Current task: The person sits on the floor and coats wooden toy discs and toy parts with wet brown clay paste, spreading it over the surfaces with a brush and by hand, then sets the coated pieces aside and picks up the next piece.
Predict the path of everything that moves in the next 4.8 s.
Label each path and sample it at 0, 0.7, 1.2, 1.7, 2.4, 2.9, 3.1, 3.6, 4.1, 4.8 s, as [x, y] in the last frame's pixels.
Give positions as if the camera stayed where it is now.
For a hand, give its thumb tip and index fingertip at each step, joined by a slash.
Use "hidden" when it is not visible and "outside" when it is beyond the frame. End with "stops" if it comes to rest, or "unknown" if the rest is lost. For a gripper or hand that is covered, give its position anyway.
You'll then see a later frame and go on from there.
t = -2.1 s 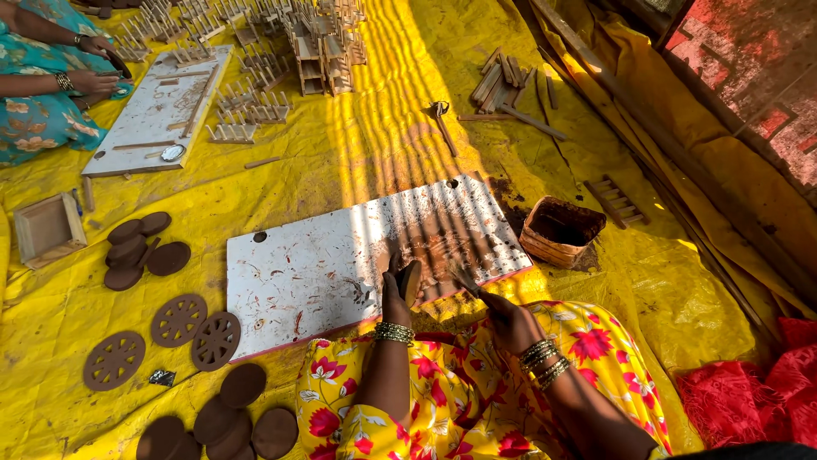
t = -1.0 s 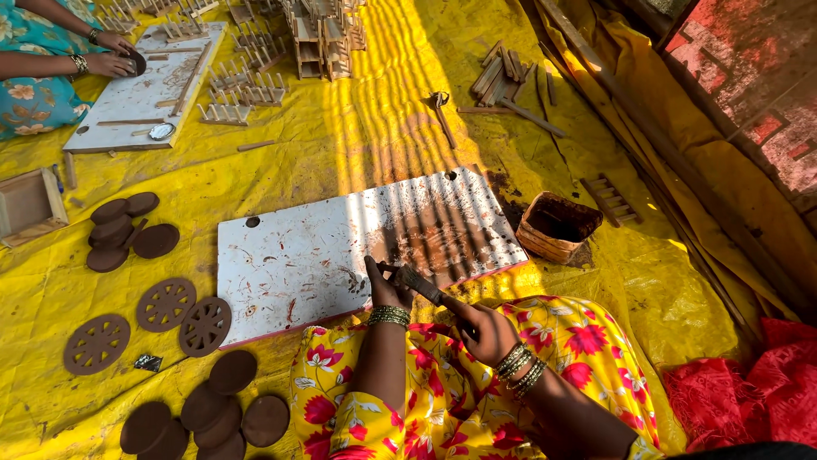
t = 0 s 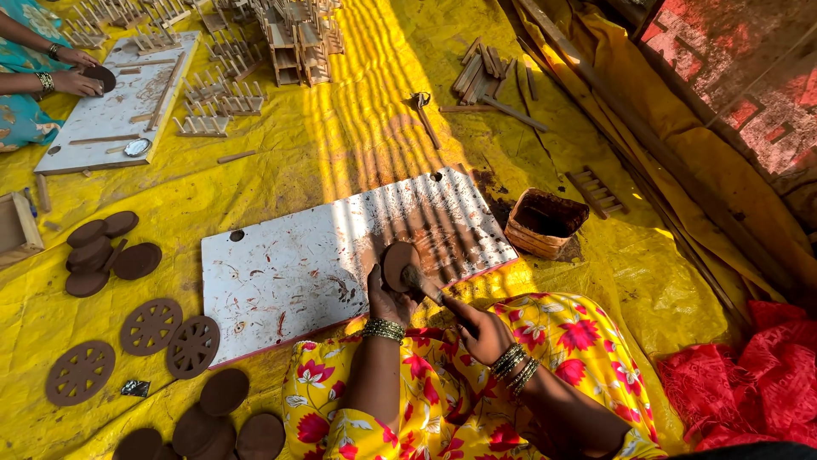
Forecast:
solid brown disc: [400, 266] [369, 282] [382, 280] [392, 280] [381, 286] [371, 290] [368, 289] [367, 287] [370, 288] [362, 282]
paintbrush with red-tipped handle: [431, 293] [471, 289] [456, 269] [428, 270] [442, 285] [419, 281] [404, 281] [397, 300] [405, 288] [392, 308]
left hand: [378, 268]/[400, 262] [347, 277]/[359, 271] [360, 276]/[371, 269] [373, 275]/[383, 269] [362, 272]/[371, 269] [356, 281]/[364, 277] [348, 285]/[351, 270] [340, 281]/[354, 265] [342, 283]/[355, 264] [331, 285]/[343, 264]
right hand: [466, 330]/[448, 298] [480, 313]/[470, 287] [461, 279]/[455, 260] [437, 289]/[428, 271] [460, 303]/[448, 288] [444, 291]/[432, 288] [434, 294]/[420, 287] [427, 321]/[408, 301] [424, 311]/[413, 297] [419, 331]/[400, 306]

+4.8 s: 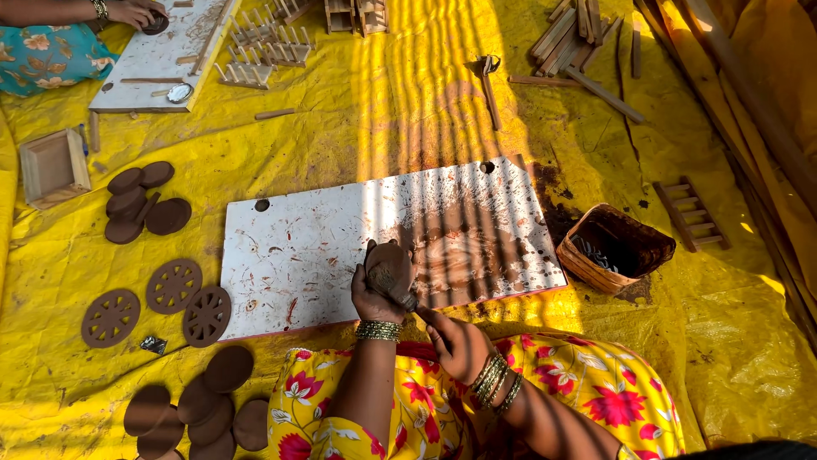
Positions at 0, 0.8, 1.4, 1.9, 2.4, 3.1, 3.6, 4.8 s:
solid brown disc: [388, 267] [363, 261] [370, 266] [386, 270] [395, 276] [408, 270] [419, 279] [417, 275]
paintbrush with red-tipped handle: [414, 305] [400, 307] [429, 286] [418, 295] [418, 290] [448, 269] [457, 281] [454, 275]
left hand: [355, 266]/[372, 243] [335, 267]/[347, 241] [335, 269]/[350, 240] [353, 266]/[371, 242] [365, 266]/[385, 248] [415, 274]/[406, 259] [415, 283]/[409, 275] [420, 279]/[414, 269]
right hand: [438, 335]/[422, 304] [430, 340]/[418, 314] [444, 308]/[436, 284] [435, 322]/[426, 298] [437, 321]/[428, 295] [467, 304]/[455, 280] [470, 297]/[461, 283] [471, 299]/[463, 283]

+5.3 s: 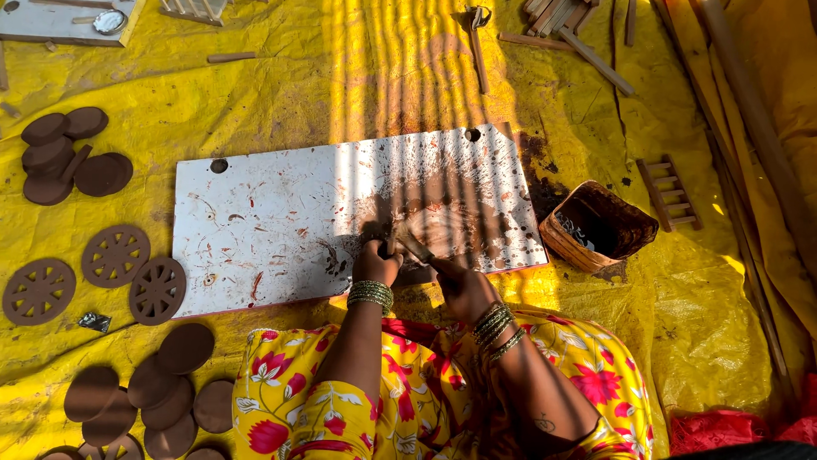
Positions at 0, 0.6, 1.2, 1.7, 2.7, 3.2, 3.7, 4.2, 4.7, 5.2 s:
solid brown disc: [391, 241] [392, 248] [387, 248] [385, 242] [388, 248] [394, 254] [381, 260] [376, 258] [375, 259] [382, 251]
paintbrush with red-tipped handle: [426, 257] [425, 263] [422, 265] [417, 257] [473, 259] [447, 246] [394, 280] [393, 277] [404, 269] [424, 257]
left hand: [397, 256]/[377, 243] [400, 257]/[392, 249] [398, 253]/[389, 246] [386, 249]/[377, 236] [380, 242]/[367, 229] [379, 236]/[389, 228] [360, 234]/[368, 238] [356, 234]/[367, 241] [358, 230]/[362, 241] [386, 246]/[383, 243]
right hand: [447, 283]/[437, 267] [443, 281]/[432, 265] [439, 287]/[429, 273] [434, 282]/[425, 263] [488, 284]/[480, 262] [468, 272]/[457, 257] [414, 300]/[406, 284] [408, 292]/[400, 272] [411, 291]/[404, 271] [439, 276]/[433, 257]

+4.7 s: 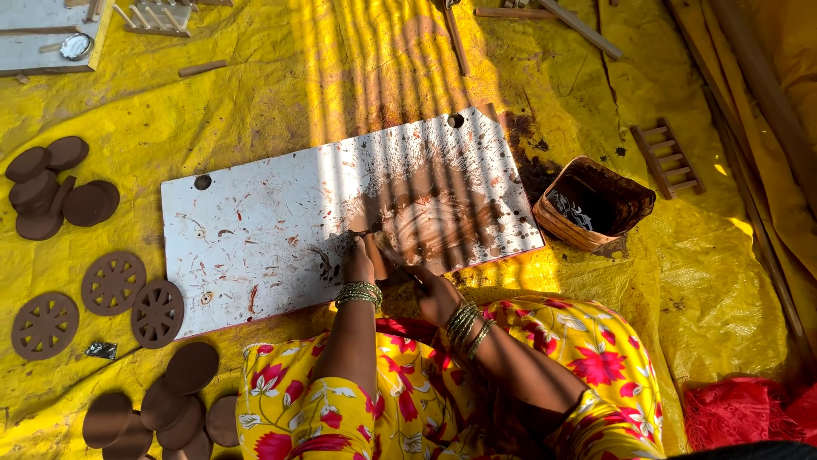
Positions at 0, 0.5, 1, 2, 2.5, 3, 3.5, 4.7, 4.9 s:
solid brown disc: [375, 256] [381, 247] [392, 245] [392, 245] [396, 250] [395, 246] [403, 232] [380, 223] [363, 225]
paintbrush with red-tipped handle: [403, 263] [422, 250] [458, 240] [459, 242] [465, 237] [444, 245] [457, 227] [500, 228] [499, 235]
left hand: [355, 229]/[361, 238] [384, 241]/[381, 239] [398, 252]/[389, 237] [393, 260]/[386, 241] [391, 261]/[382, 241] [394, 259]/[383, 239] [402, 243]/[392, 233] [371, 210]/[372, 200] [352, 218]/[352, 207]
right hand: [413, 284]/[405, 265] [438, 267]/[430, 249] [473, 227]/[463, 231] [467, 232]/[460, 233] [471, 222]/[461, 224] [442, 235]/[438, 241] [469, 220]/[464, 221] [542, 218]/[509, 212] [541, 222]/[505, 216]

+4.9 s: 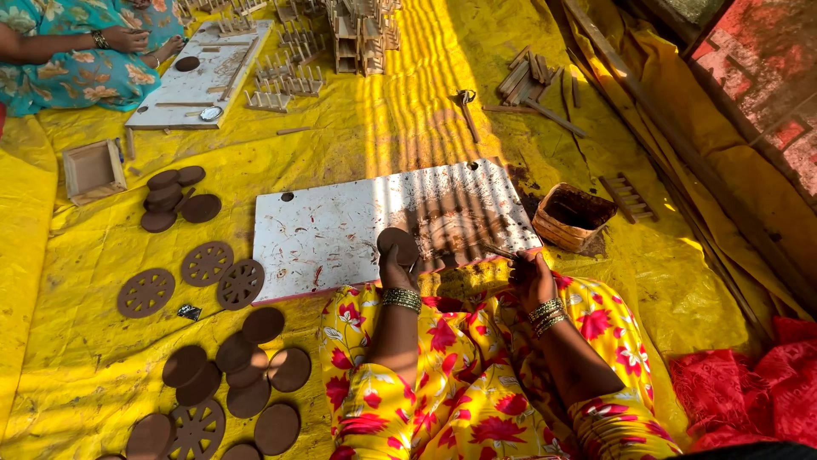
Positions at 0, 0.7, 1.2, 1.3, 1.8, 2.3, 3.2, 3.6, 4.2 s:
solid brown disc: [397, 247] [400, 244] [428, 244] [415, 251] [407, 249] [406, 233] [418, 243] [416, 253] [408, 254]
paintbrush with red-tipped handle: [507, 254] [502, 264] [493, 241] [496, 253] [489, 267] [479, 281] [468, 254] [465, 261] [448, 269]
left hand: [392, 236]/[388, 235] [394, 236]/[392, 233] [420, 246]/[420, 236] [412, 250]/[410, 242] [400, 245]/[402, 243] [400, 227]/[399, 227] [400, 236]/[404, 236] [399, 250]/[412, 246] [400, 251]/[408, 246]
right hand: [540, 241]/[511, 240] [531, 247]/[505, 252] [533, 232]/[508, 236] [533, 240]/[501, 242] [521, 255]/[494, 263] [521, 272]/[495, 280] [501, 259]/[479, 255] [478, 271]/[465, 267] [473, 274]/[457, 274]

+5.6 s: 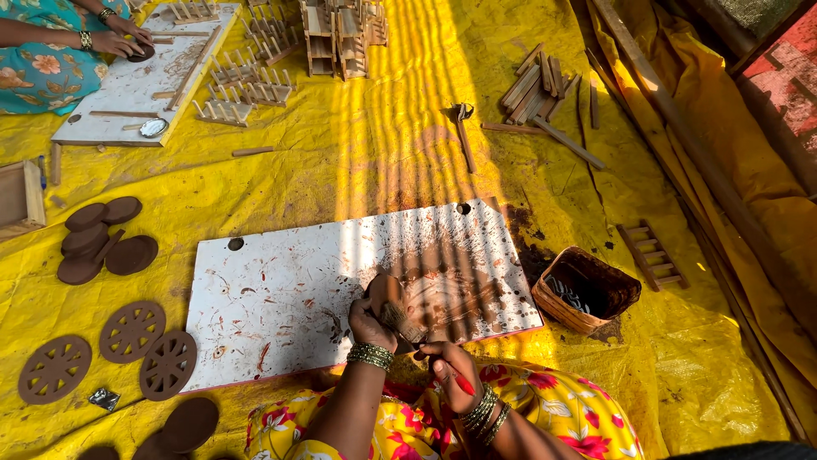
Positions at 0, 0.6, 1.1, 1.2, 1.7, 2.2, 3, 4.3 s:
solid brown disc: [386, 296] [389, 298] [397, 302] [408, 310] [406, 311] stops
paintbrush with red-tipped handle: [421, 345] [433, 327] [442, 316] stops
left hand: [369, 298]/[379, 289] [372, 287]/[389, 282] [375, 290]/[389, 283] [389, 294]/[403, 289] [393, 293]/[405, 291] [384, 293]/[398, 290] [399, 294]/[398, 295] [404, 317]/[398, 309]
right hand: [439, 356]/[427, 347] [455, 336]/[441, 330] [460, 330]/[445, 323] [465, 329]/[452, 321] [465, 331]/[450, 321] [459, 332]/[446, 322] [461, 318]/[445, 317] [472, 310]/[467, 303]

